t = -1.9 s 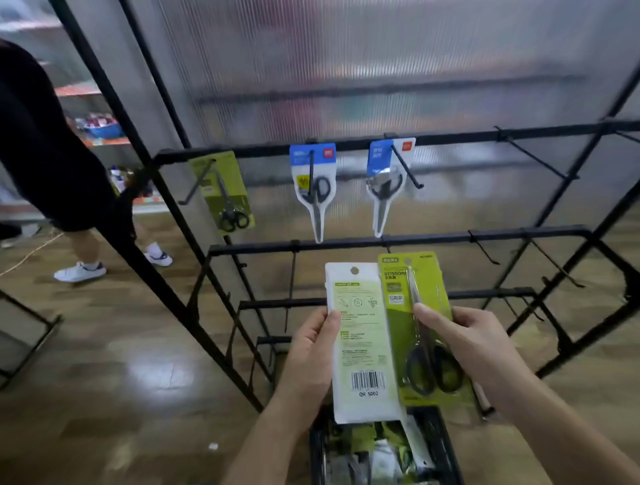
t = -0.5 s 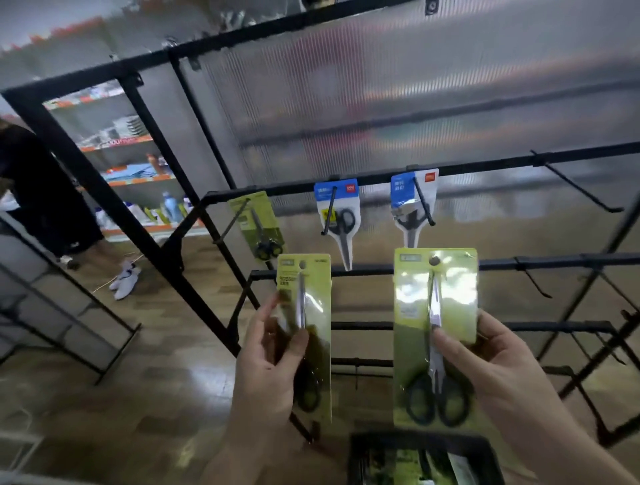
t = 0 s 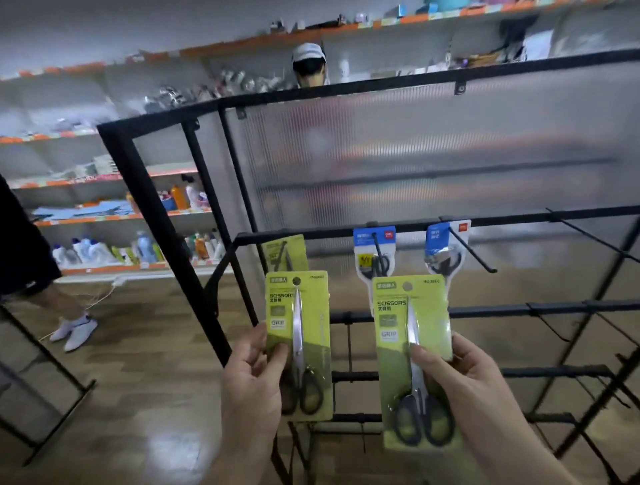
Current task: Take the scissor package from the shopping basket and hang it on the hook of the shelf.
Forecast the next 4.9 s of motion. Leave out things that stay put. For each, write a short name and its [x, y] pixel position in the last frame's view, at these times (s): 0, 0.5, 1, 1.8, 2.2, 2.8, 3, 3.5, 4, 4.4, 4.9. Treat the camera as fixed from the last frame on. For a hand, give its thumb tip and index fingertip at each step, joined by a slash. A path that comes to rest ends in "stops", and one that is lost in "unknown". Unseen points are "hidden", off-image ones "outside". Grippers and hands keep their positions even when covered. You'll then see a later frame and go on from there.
green scissors package: [299, 345] [258, 349] [261, 345] [281, 288] [283, 271] [264, 265] [264, 265] hidden hidden hidden hidden
green scissors package: [416, 360] [322, 362] [319, 362] [316, 392] [339, 407] [282, 339] [281, 336] [286, 278] [287, 270] stops
left hand: [285, 346]/[279, 321] [253, 344]/[248, 326] [263, 340]/[257, 326] [275, 293]/[270, 290] [280, 277]/[268, 282] [255, 316]/[255, 297] [233, 323]/[243, 301] [226, 341]/[230, 316] [237, 364]/[244, 339] [337, 379]/[336, 348] outside
right hand: [413, 350]/[405, 337] [313, 347]/[314, 335] [308, 348]/[313, 336] [312, 377]/[312, 363] [334, 392]/[334, 378] [282, 318]/[276, 323] [277, 313]/[274, 322] [284, 272]/[288, 284] [297, 295]/[324, 286] [392, 379]/[406, 350] outside

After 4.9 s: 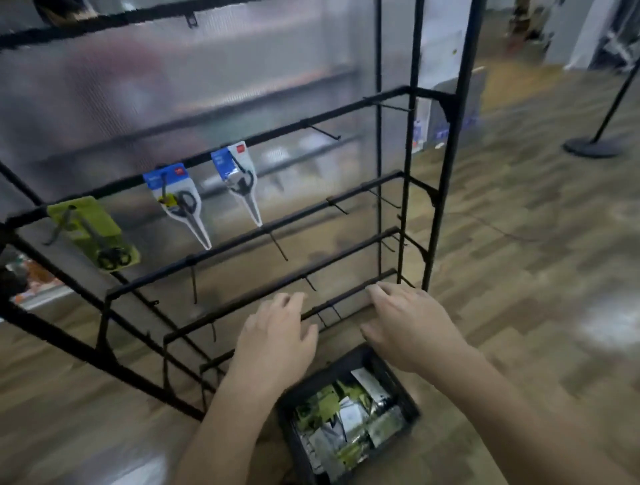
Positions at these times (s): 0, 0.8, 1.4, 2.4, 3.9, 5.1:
green scissors package: hidden hidden hidden hidden [352, 416] [287, 277]
green scissors package: hidden hidden hidden hidden [368, 385] [353, 240]
left hand: [317, 314]/[309, 288] [284, 352]/[279, 320] [265, 362]/[263, 335] [322, 335]/[313, 319] [350, 416]/[347, 420] [251, 252]/[283, 249]
right hand: [361, 318]/[367, 300] [328, 353]/[336, 325] [300, 362]/[312, 337] [374, 335]/[376, 317] [376, 393]/[376, 389] [373, 231]/[363, 228]

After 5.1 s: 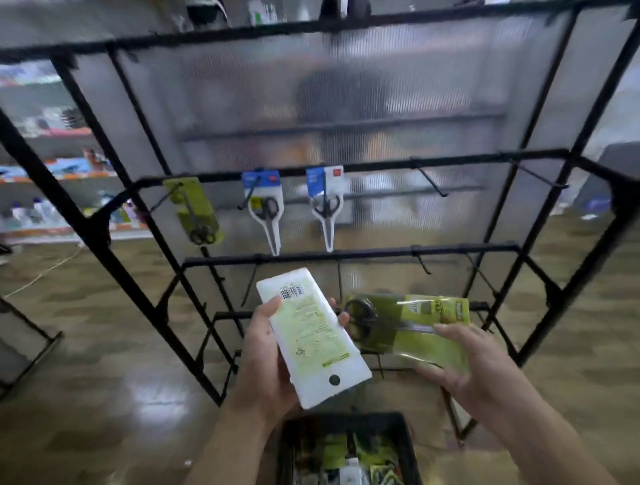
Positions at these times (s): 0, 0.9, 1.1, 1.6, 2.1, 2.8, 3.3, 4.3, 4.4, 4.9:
green scissors package: [313, 337] [99, 412] [186, 380] [322, 367] [336, 317] [202, 275] [220, 281] [201, 277] [195, 271] [135, 245]
green scissors package: [407, 328] [360, 373] [366, 372] [424, 357] [432, 357] [318, 327] [315, 337] [292, 298] [293, 296] [227, 284]
left hand: [285, 297]/[325, 301] [114, 336]/[219, 355] [216, 323]/[234, 325] [320, 315]/[314, 303] [278, 312]/[285, 306] [220, 303]/[227, 289] [240, 312]/[246, 297] [192, 291]/[193, 282] [185, 277]/[188, 271] [150, 257]/[146, 257]
right hand: [435, 330]/[426, 317] [377, 347]/[366, 327] [382, 340]/[371, 323] [443, 320]/[428, 311] [453, 319]/[434, 320] [319, 313]/[307, 302] [312, 321]/[306, 304] [296, 280]/[287, 273] [296, 277]/[286, 270] [223, 270]/[210, 260]

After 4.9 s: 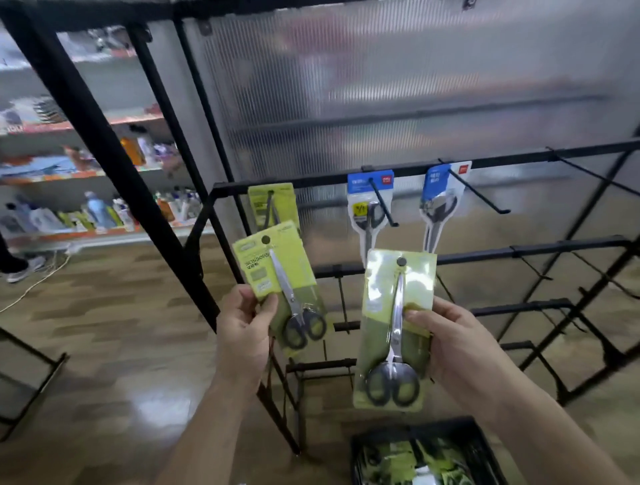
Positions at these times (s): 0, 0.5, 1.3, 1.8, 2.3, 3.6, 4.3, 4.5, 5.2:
green scissors package: [283, 289] [260, 275] [254, 275] [257, 218] [251, 206] hidden hidden hidden hidden
green scissors package: [395, 329] [353, 320] [343, 315] [306, 306] [302, 277] [276, 227] stops
green scissors package: hidden hidden hidden hidden hidden hidden [398, 452] [398, 452] outside
left hand: [272, 296]/[271, 297] [266, 283]/[263, 288] [262, 284]/[261, 285] [264, 230]/[259, 233] [249, 271]/[254, 266] [449, 424]/[445, 425] outside/[431, 470] outside/[431, 474] [423, 478]/[429, 481]
right hand: [404, 314]/[387, 303] [337, 303]/[324, 287] [323, 292]/[307, 275] [280, 274]/[274, 268] [278, 245]/[275, 256] [504, 435]/[504, 437] outside outside/[459, 483] outside/[447, 476]

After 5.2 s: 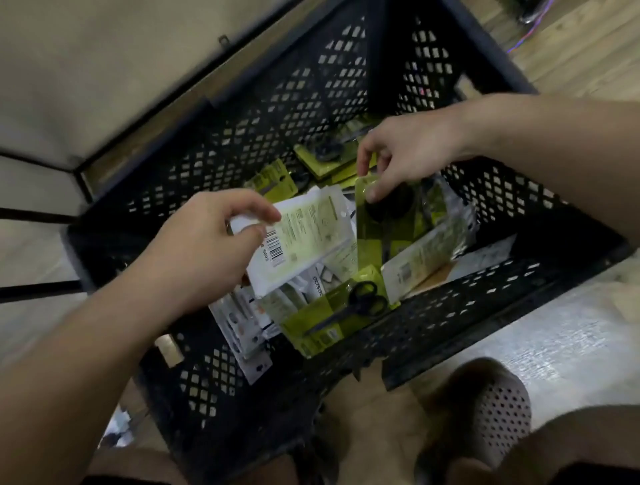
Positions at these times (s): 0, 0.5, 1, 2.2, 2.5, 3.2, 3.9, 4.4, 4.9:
green scissors package: [298, 238] [280, 204] [258, 149] [236, 179] [189, 184] hidden hidden hidden hidden
green scissors package: [386, 225] [383, 212] [347, 195] [342, 154] outside hidden hidden hidden hidden
left hand: [267, 220]/[285, 219] [264, 222]/[276, 205] [244, 244]/[302, 167] [236, 204]/[233, 167] [160, 216]/[159, 173] unknown
right hand: [364, 200]/[363, 180] [368, 184]/[362, 179] [361, 196]/[337, 173] [347, 209]/[341, 196] [380, 158]/[377, 94] unknown

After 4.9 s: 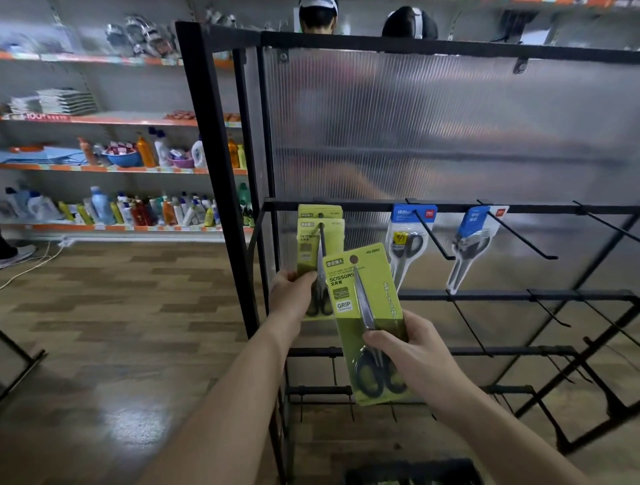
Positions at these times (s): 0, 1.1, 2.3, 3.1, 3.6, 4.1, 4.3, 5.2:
green scissors package: [366, 323] [319, 268] [415, 279] [415, 279] hidden hidden hidden hidden
left hand: [316, 270]/[308, 275] [307, 299]/[304, 284] outside/[580, 462] outside outside outside outside outside
right hand: [368, 331]/[362, 322] [329, 264]/[325, 281] outside outside outside outside outside outside

